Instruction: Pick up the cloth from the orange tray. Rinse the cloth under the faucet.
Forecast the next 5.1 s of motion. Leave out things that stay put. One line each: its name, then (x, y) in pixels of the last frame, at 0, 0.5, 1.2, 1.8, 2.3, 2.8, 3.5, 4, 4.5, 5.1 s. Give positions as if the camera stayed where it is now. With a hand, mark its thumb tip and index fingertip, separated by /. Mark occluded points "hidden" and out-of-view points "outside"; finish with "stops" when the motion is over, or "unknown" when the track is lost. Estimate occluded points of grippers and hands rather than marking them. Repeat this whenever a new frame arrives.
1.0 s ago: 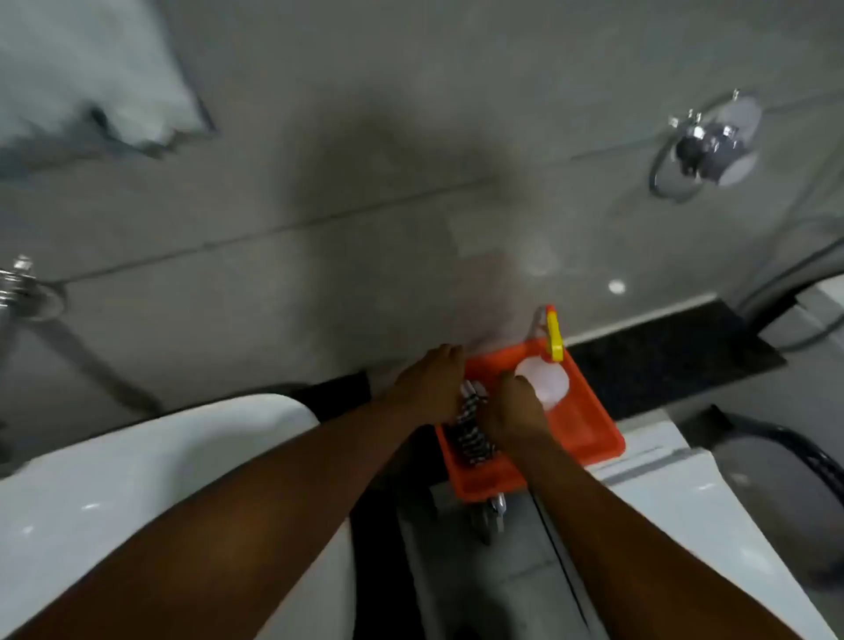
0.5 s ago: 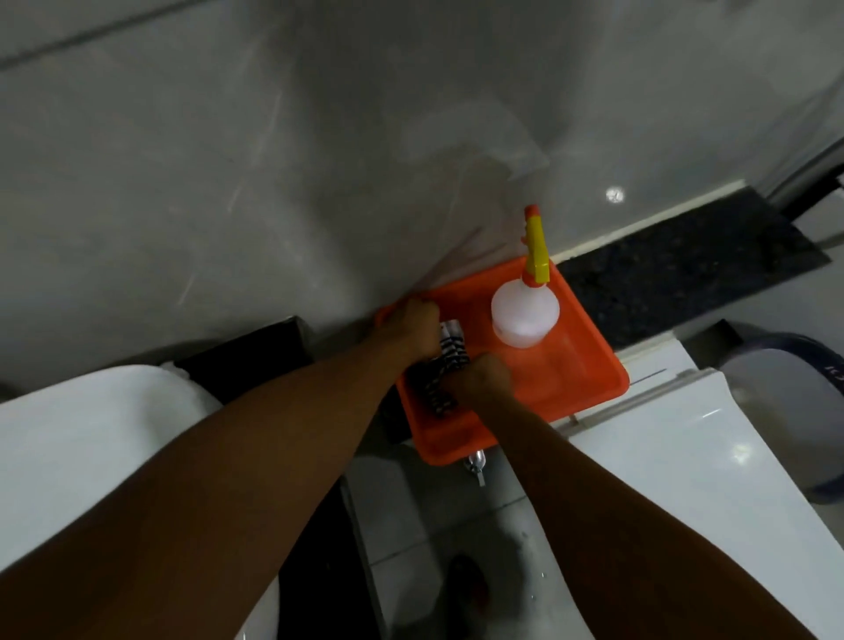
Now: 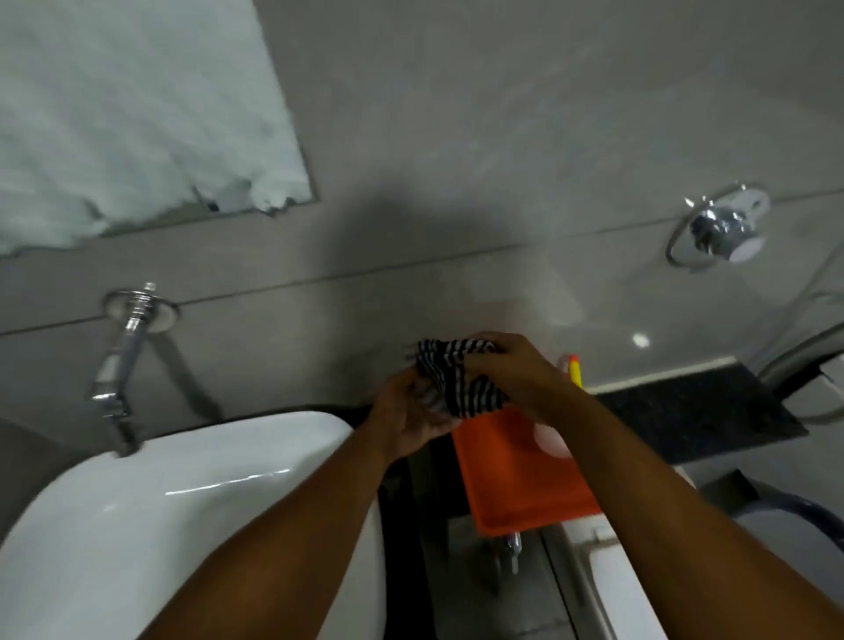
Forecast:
black and white checkered cloth: (456, 376) (162, 309) (133, 328) (142, 330) (173, 313) (138, 427) (124, 375) (129, 456) (118, 352) (104, 456)
left hand: (434, 371)/(444, 382) (110, 314)/(102, 303) (99, 318)/(154, 326) (118, 306)/(164, 319) (180, 331)/(176, 336) (127, 425)/(96, 404) (137, 365)/(123, 375) (141, 448)/(140, 421) (126, 306)/(124, 327) (106, 430)/(132, 421)
right hand: (463, 366)/(454, 359) (195, 293)/(199, 280) (251, 291)/(217, 243) (247, 290)/(212, 241) (247, 289)/(211, 240) (250, 292)/(205, 239) (246, 292)/(208, 240) (243, 295)/(209, 240) (244, 298)/(214, 243) (134, 390)/(169, 390)

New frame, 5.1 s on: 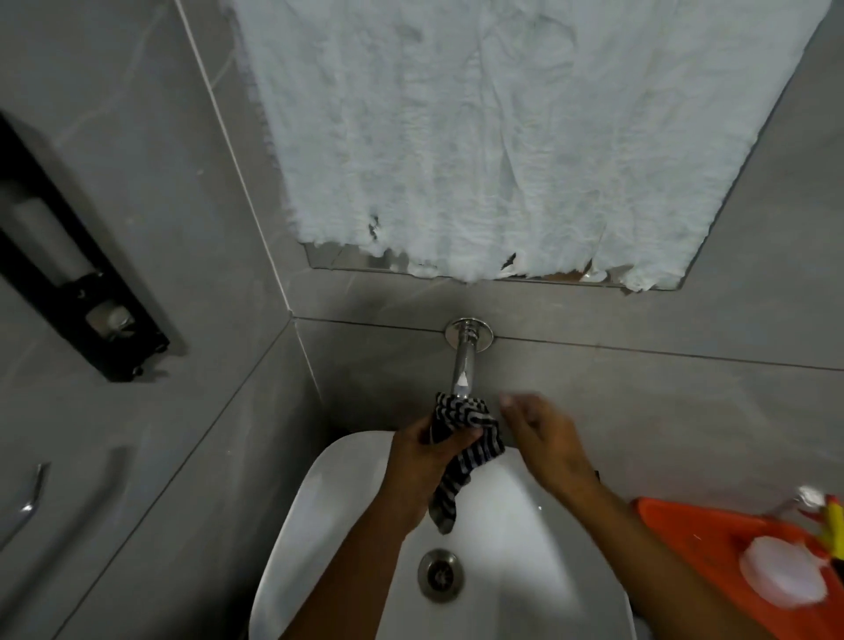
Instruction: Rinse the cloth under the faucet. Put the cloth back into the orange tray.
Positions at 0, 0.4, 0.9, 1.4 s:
black and white checkered cloth: (463, 446) (492, 520) (701, 527) (717, 577)
left hand: (484, 429)/(473, 425) (486, 547)/(485, 495) (643, 500)/(660, 490) (693, 534)/(695, 539)
right hand: (499, 403)/(494, 408) (506, 485)/(504, 476) (723, 566)/(716, 546) (726, 613)/(725, 609)

